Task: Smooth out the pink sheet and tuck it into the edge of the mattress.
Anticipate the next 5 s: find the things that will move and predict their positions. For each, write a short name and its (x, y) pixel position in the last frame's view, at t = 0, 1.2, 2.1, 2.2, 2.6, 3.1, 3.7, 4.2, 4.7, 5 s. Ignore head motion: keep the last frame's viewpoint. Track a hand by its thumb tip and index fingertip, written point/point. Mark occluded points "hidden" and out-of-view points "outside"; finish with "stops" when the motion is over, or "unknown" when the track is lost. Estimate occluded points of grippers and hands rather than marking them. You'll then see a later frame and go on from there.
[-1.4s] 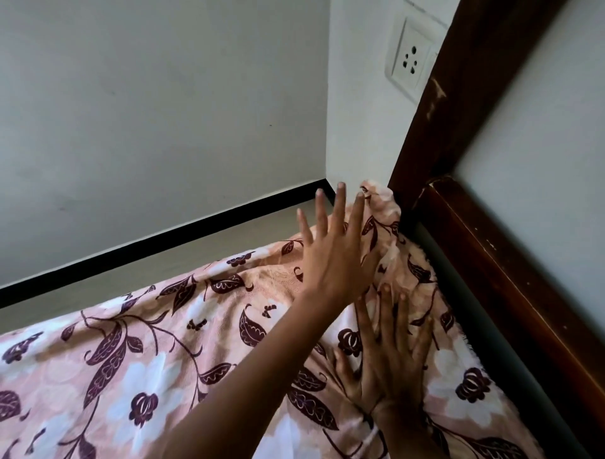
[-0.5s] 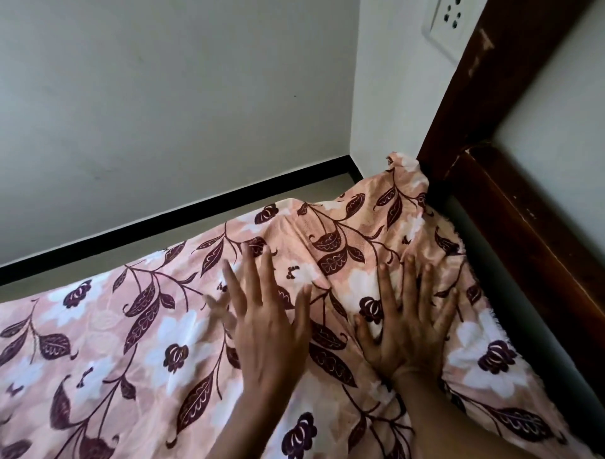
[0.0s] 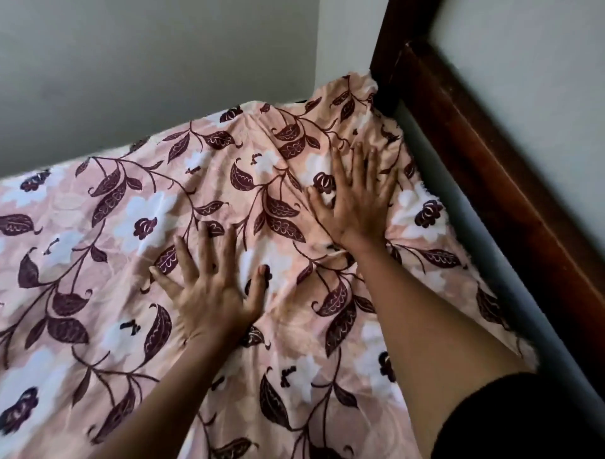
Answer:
pink floral bedsheet: (265, 303) outside outside outside outside outside outside outside outside outside
left hand: (264, 266)/(232, 229) outside outside outside outside outside outside outside outside outside
right hand: (312, 185)/(336, 148) outside outside outside outside outside outside outside outside outside

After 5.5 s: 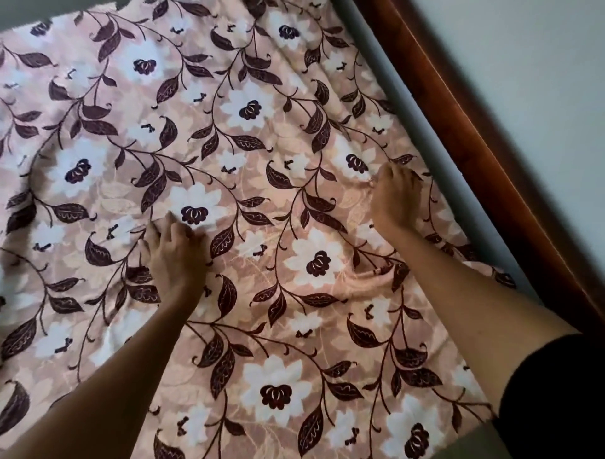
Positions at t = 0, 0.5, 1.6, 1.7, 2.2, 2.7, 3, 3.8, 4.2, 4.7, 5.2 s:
pink floral bedsheet: (241, 227) (256, 190) (238, 150) (239, 153) (47, 208) (124, 276) (177, 275) (311, 276) (342, 254) (361, 245) (303, 193)
left hand: (204, 231)/(184, 227) (193, 171)/(176, 169) (167, 87)/(155, 82) (159, 74)/(148, 73) (209, 191)/(182, 162) (174, 310)/(149, 278) (303, 378)/(294, 335) (365, 362)/(327, 319) (471, 345)/(416, 276) (471, 341)/(420, 277) (386, 211)/(379, 176)
right hand: (379, 181)/(384, 167) (344, 112)/(353, 106) (305, 15)/(306, 10) outside (249, 164)/(261, 144) (329, 274)/(354, 247) (309, 364)/(314, 320) (473, 314)/(502, 290) (520, 339)/(495, 342) (482, 328)/(491, 307) (428, 212)/(452, 198)

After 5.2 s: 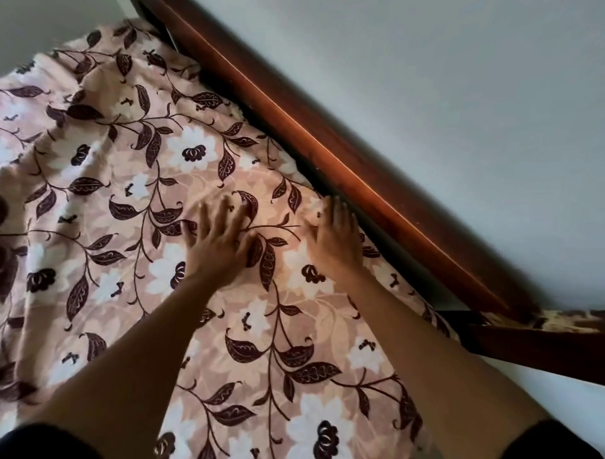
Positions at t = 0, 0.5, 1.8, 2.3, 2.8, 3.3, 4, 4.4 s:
pink floral bedsheet: (156, 241) (136, 223) (84, 160) (84, 146) (76, 135) (72, 136) (71, 154) (51, 130)
left hand: (256, 229)/(243, 196) (212, 202)/(192, 168) (171, 152)/(151, 123) (167, 145)/(152, 126) (168, 148)/(153, 127) (169, 150)/(154, 131) (170, 149)/(150, 125) (163, 147)/(146, 123)
right hand: (301, 216)/(329, 193) (277, 170)/(278, 157) (198, 98)/(208, 71) (170, 65)/(192, 65) (144, 25)/(170, 33) (126, 38)/(143, 32) (79, 25)/(80, 28) (45, 26)/(24, 0)

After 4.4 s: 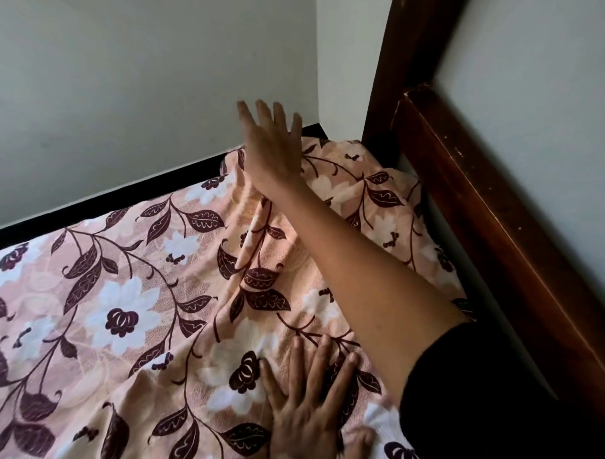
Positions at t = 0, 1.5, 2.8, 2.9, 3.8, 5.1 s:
pink floral bedsheet: (217, 317) (211, 320) (257, 353) (287, 340) (295, 306) outside
left hand: (362, 396)/(345, 337) (343, 375)/(340, 333) (367, 241)/(362, 202) (356, 189)/(355, 158) (363, 129)/(356, 95) (435, 373)/(420, 303)
right hand: (257, 143)/(246, 106) (283, 196)/(300, 166) (366, 267)/(409, 229) (366, 265)/(408, 229) (366, 264)/(404, 229) outside/(555, 449)

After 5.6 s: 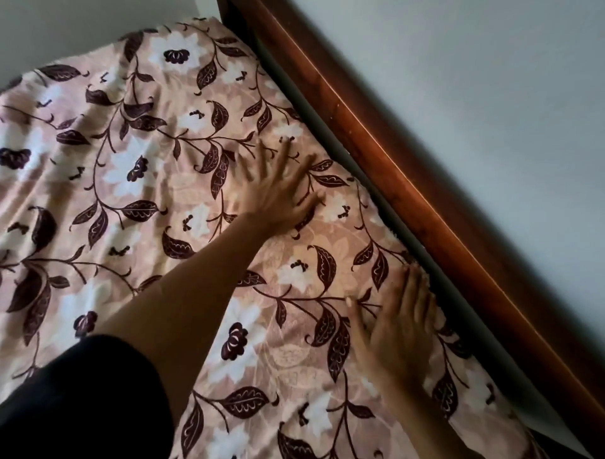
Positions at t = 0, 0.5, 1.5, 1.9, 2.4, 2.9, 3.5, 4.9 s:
pink floral bedsheet: (189, 246) (224, 323) outside outside outside outside outside outside
left hand: (329, 196)/(320, 153) (436, 403)/(438, 340) outside/(378, 442) outside outside outside outside outside
right hand: (354, 298)/(407, 271) outside/(514, 453) outside/(424, 433) outside outside outside outside outside

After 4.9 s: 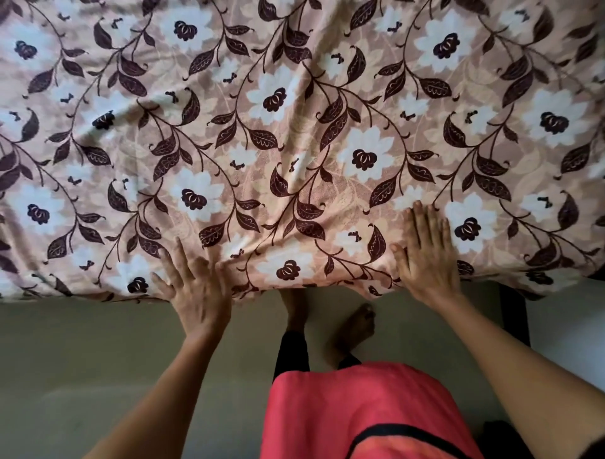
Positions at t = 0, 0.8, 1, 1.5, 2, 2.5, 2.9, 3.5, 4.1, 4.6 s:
pink floral bedsheet: (298, 147) (298, 92) (298, 79) (315, 50) (353, 15) outside outside outside outside outside
left hand: (223, 259)/(205, 257) (313, 93)/(312, 62) (261, 56)/(243, 29) outside outside outside outside outside outside outside
right hand: (392, 239)/(409, 205) (342, 98)/(367, 66) (306, 111)/(308, 80) (322, 35)/(350, 2) outside outside outside outside outside outside

